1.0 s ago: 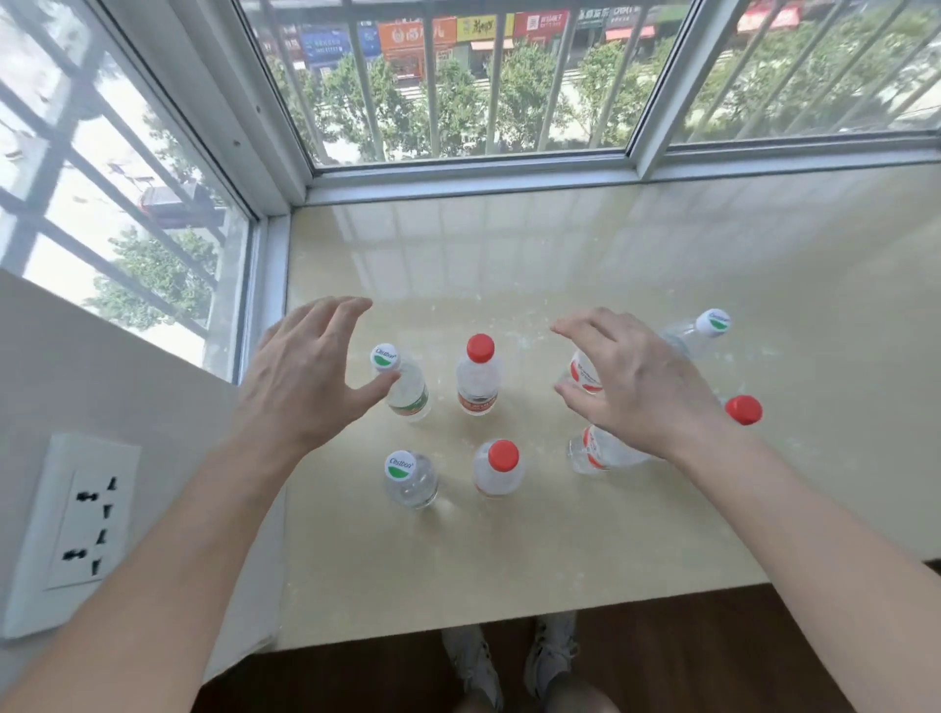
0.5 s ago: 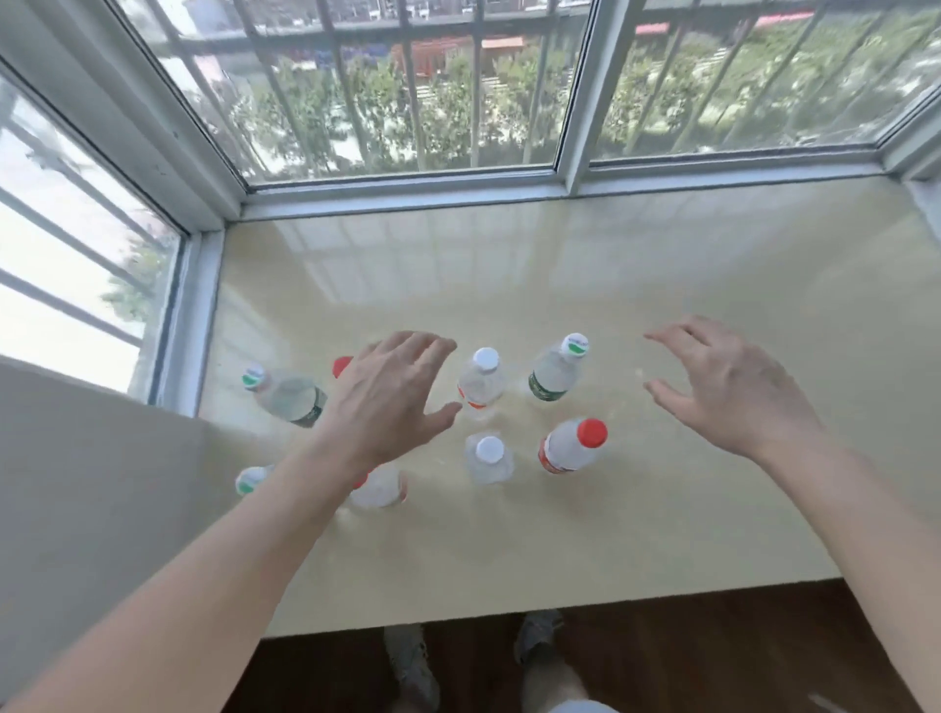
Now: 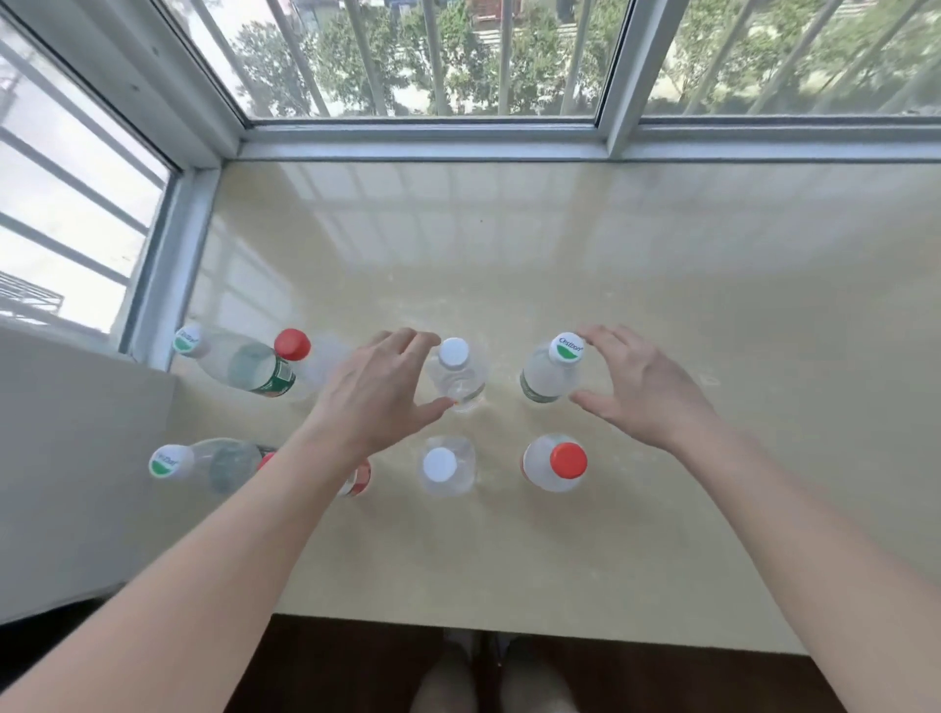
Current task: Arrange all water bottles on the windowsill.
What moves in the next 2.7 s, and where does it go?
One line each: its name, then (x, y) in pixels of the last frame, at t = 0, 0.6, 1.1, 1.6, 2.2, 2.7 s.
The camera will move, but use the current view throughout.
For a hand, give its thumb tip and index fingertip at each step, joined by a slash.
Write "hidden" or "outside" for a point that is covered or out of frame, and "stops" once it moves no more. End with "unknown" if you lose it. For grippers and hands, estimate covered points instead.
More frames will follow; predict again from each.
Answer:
left hand: (449, 399)/(434, 343) (452, 396)/(455, 336) (471, 387)/(462, 326) (449, 388)/(451, 336) (466, 391)/(465, 337) (467, 397)/(462, 333)
right hand: (573, 393)/(577, 334) (538, 399)/(545, 344) (537, 403)/(543, 335) (532, 402)/(542, 346) (535, 411)/(546, 357) (530, 406)/(546, 341)

